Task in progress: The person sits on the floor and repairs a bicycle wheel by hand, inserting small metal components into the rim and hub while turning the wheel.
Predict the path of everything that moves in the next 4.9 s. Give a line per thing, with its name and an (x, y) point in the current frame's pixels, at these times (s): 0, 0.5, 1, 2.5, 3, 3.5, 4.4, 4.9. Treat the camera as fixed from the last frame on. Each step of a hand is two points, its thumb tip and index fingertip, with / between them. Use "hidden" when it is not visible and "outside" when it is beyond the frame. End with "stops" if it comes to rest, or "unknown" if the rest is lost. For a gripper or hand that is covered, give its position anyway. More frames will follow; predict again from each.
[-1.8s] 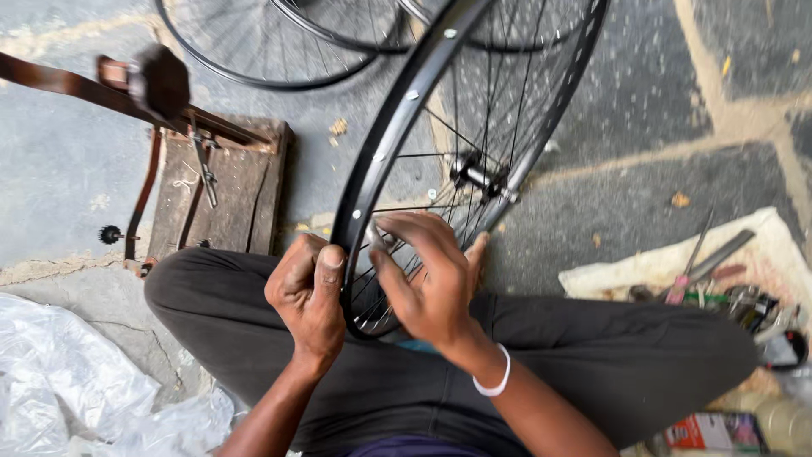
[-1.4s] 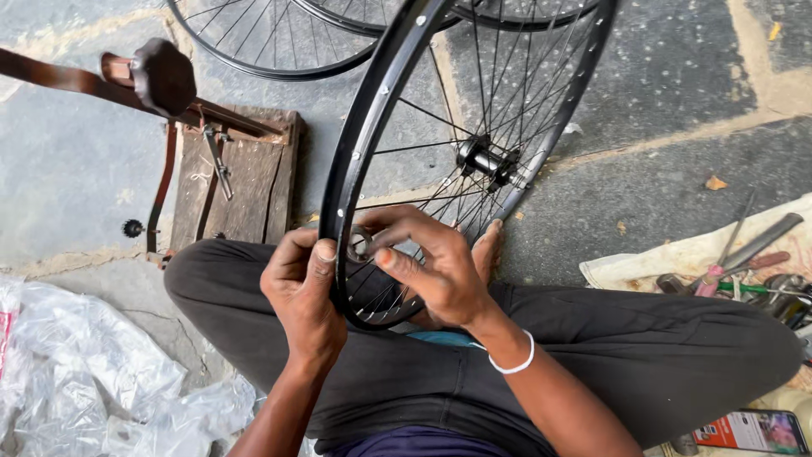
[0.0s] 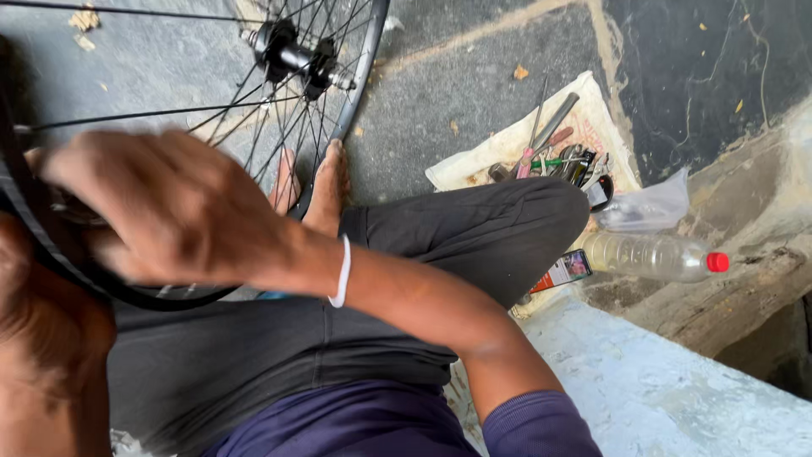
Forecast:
black spoked bicycle wheel: (289, 58) (258, 63) (279, 56) (238, 72) (259, 82) (272, 91) (273, 95) (274, 114)
round metal spoke wrench: (66, 203) (32, 228) (60, 223) (88, 228) (106, 234) (159, 226) (71, 230) (142, 215)
left hand: (14, 234)/(55, 200) outside/(50, 219) (27, 265)/(64, 241) (16, 252)/(62, 236) (60, 242)/(84, 257) (58, 234)/(111, 225) (125, 205)/(141, 218) (121, 207)/(138, 214)
right hand: (65, 207)/(75, 175) (60, 249)/(24, 201) (101, 233)/(68, 197) (111, 266)/(88, 231) (83, 269)/(61, 224) (143, 252)/(139, 225) (120, 297)/(79, 275) (139, 246)/(126, 204)

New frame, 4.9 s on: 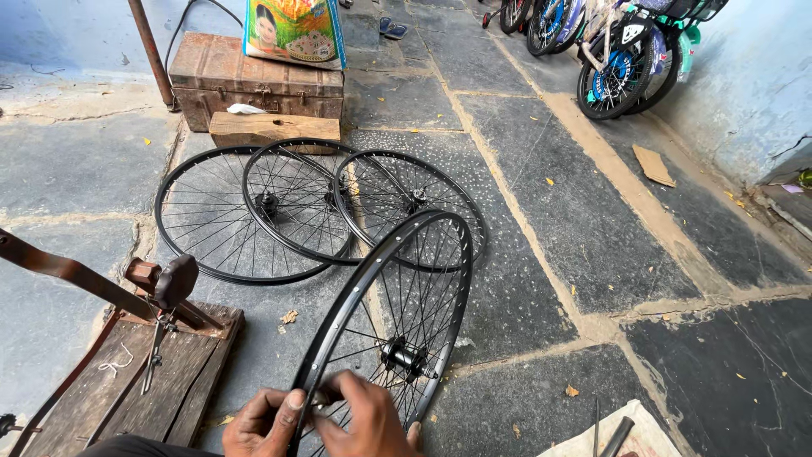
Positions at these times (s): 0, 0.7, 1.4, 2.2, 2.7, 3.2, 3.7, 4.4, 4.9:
black spoked bicycle wheel: (401, 357) (402, 348) (405, 354) (411, 334) (416, 337) (413, 337) (395, 348) (367, 330) (369, 325)
round metal spoke wrench: (322, 401) hidden hidden (333, 379) (326, 391) (334, 386) hidden hidden hidden
left hand: (298, 394)/(300, 402) (311, 384)/(317, 383) (317, 381)/(317, 389) (310, 371)/(316, 387) (298, 383)/(303, 396) (308, 388)/(308, 397) (321, 414)/(337, 380) (310, 398)/(311, 370) (313, 386)/(310, 380)
right hand: (313, 421)/(318, 392) (316, 403)/(331, 375) (329, 393)/(342, 379) (335, 398)/(345, 367) (326, 410)/(329, 391) (321, 397)/(326, 378) (356, 414)/(355, 377) (362, 379)/(379, 357) (356, 378)/(344, 360)

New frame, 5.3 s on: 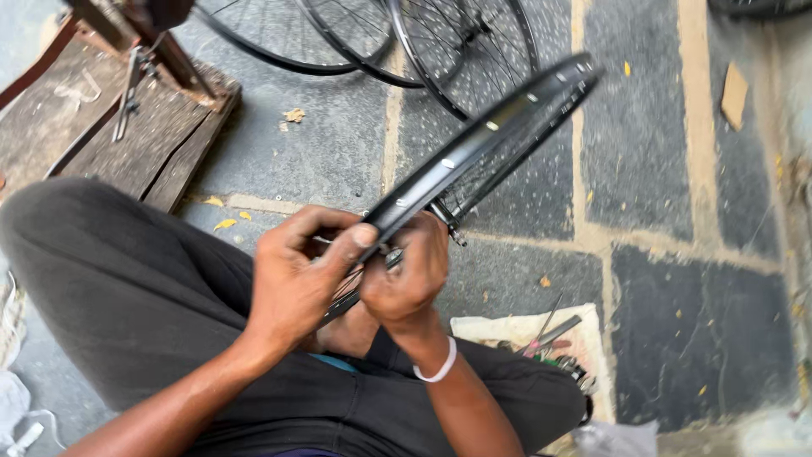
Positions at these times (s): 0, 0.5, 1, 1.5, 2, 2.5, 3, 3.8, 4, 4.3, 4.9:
black spoked bicycle wheel: (454, 193) (450, 207) (426, 191) (420, 204) (438, 194) (434, 201) (447, 183) (436, 204) (440, 200) (444, 196) (441, 203)
round metal spoke wrench: (392, 256) (392, 230) (406, 262) (330, 211) (317, 205) (380, 208) (359, 198) (342, 226) (320, 232) (344, 220) (336, 226)
left hand: (366, 234)/(361, 230) (385, 164)/(346, 194) (248, 201)/(271, 230) (208, 233)/(222, 244) (195, 356)/(210, 366) (356, 173)/(354, 175) (337, 190)/(334, 194) (313, 219)/(312, 229) (309, 221)/(310, 225) (316, 223)/(323, 222) (313, 223)/(316, 229)
right hand: (378, 230)/(390, 226) (388, 242)/(385, 232) (401, 273)/(407, 264) (330, 248)/(332, 210) (327, 248)/(323, 192) (366, 237)/(365, 180) (356, 211)/(370, 196) (336, 247)/(357, 244) (325, 229)/(336, 225) (354, 231)/(357, 214) (336, 245)/(345, 214)

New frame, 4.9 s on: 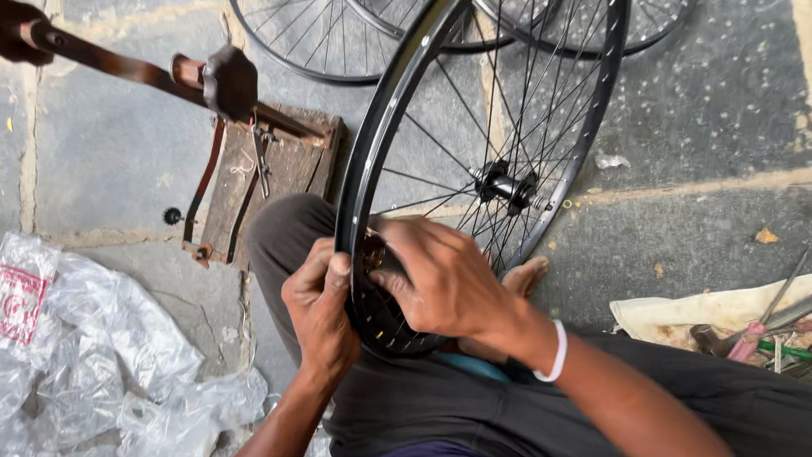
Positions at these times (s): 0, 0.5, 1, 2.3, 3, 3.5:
black spoked bicycle wheel: (501, 184) (504, 182) (507, 190) (493, 200) (504, 188) (498, 193)
round metal spoke wrench: (373, 249) (372, 244) (375, 251) (428, 226) (397, 230) (378, 229)
left hand: (344, 254)/(361, 255) (341, 254)/(358, 250) (347, 258)/(361, 253) (369, 224)/(360, 263) (359, 222)/(363, 213) (347, 217)/(354, 212)
right hand: (379, 268)/(379, 234) (382, 263)/(383, 245) (379, 274)/(373, 254) (424, 241)/(442, 213) (391, 252)/(391, 209) (376, 232)/(389, 220)

